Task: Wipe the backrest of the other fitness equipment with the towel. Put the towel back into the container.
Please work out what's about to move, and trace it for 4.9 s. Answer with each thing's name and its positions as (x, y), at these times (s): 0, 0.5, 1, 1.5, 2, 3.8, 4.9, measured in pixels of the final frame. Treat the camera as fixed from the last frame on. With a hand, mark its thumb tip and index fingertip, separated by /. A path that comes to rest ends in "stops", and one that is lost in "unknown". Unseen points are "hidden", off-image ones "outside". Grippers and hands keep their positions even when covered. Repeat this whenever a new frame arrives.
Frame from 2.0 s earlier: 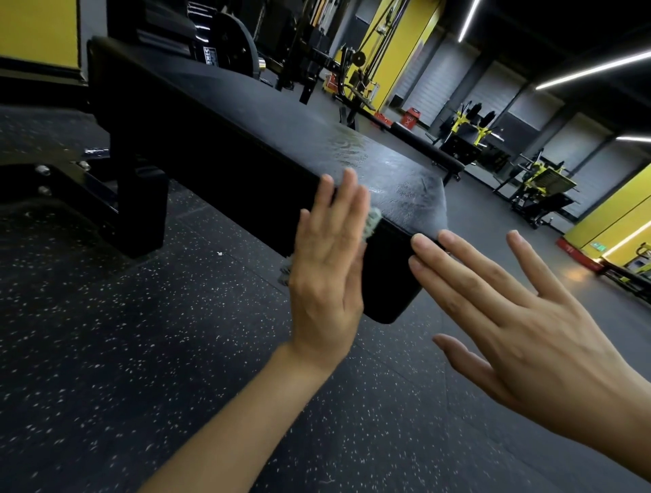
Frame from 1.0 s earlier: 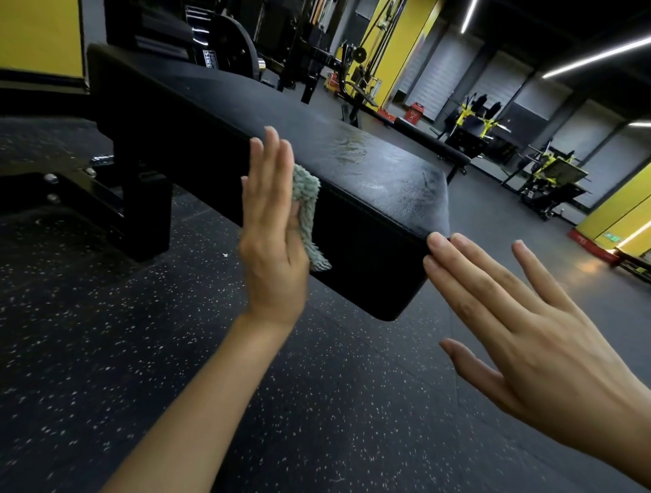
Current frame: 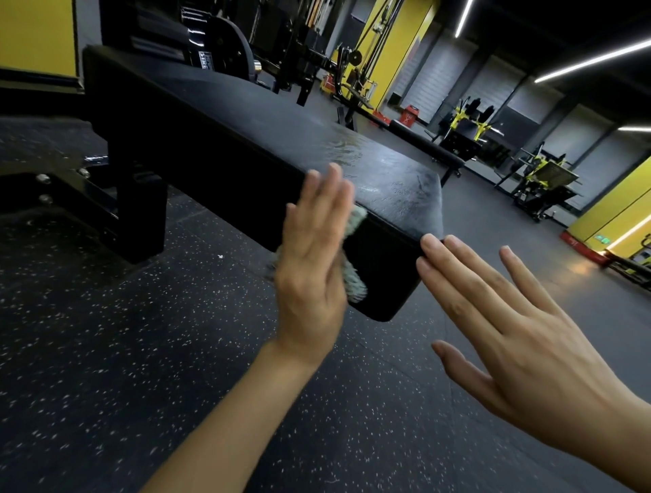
green knitted towel: (336, 252) (382, 300) (371, 287) (255, 197) (344, 268) outside hidden
left hand: (332, 229)/(329, 183) (425, 285)/(440, 242) (381, 258)/(379, 211) (263, 182)/(233, 131) (368, 258)/(368, 215) outside outside
right hand: (437, 334)/(425, 254) (446, 342)/(443, 262) (428, 339)/(423, 255) (418, 334)/(412, 249) (418, 332)/(413, 250) outside unknown

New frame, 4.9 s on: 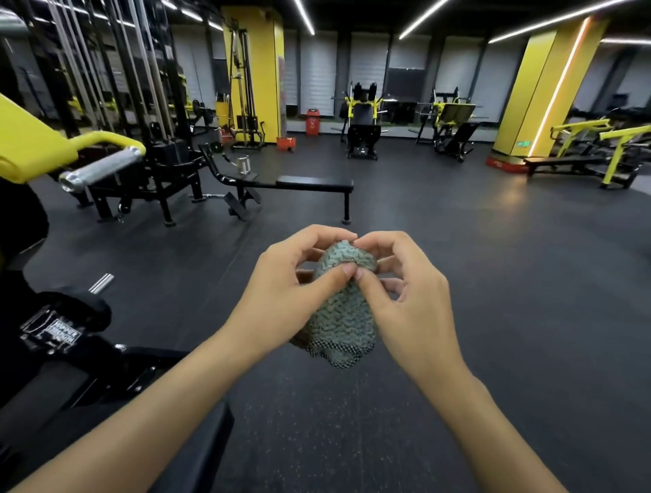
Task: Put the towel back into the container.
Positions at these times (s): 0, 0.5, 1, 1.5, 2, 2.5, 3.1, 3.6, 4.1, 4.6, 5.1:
green knitted towel: (341, 305) (418, 210) (528, 209) outside outside outside outside outside outside outside outside
left hand: (354, 269)/(359, 242) (453, 175)/(442, 161) (608, 158)/(492, 146) outside outside outside outside outside outside outside outside
right hand: (355, 271)/(352, 251) (463, 167)/(474, 157) (646, 130)/outside outside outside outside outside outside outside outside outside

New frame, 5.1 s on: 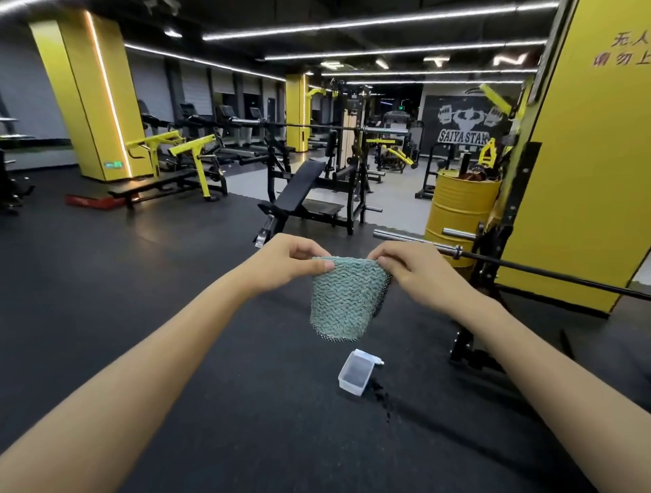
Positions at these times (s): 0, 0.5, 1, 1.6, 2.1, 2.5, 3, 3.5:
green knitted towel: (346, 297) (338, 232) (362, 237) (377, 242) (364, 299) (359, 341) (350, 373) (351, 383)
left hand: (330, 266)/(333, 266) (331, 214)/(332, 215) (359, 225)/(360, 224) (372, 235)/(373, 234) (362, 293)/(362, 292) (357, 334)/(357, 334) (351, 363)/(348, 365) (349, 373)/(349, 372)
right hand: (380, 259)/(366, 263) (362, 213)/(354, 216) (377, 233)/(377, 230) (387, 239)/(386, 237) (374, 298)/(373, 297) (369, 340)/(367, 338) (360, 369)/(358, 367) (361, 378)/(360, 378)

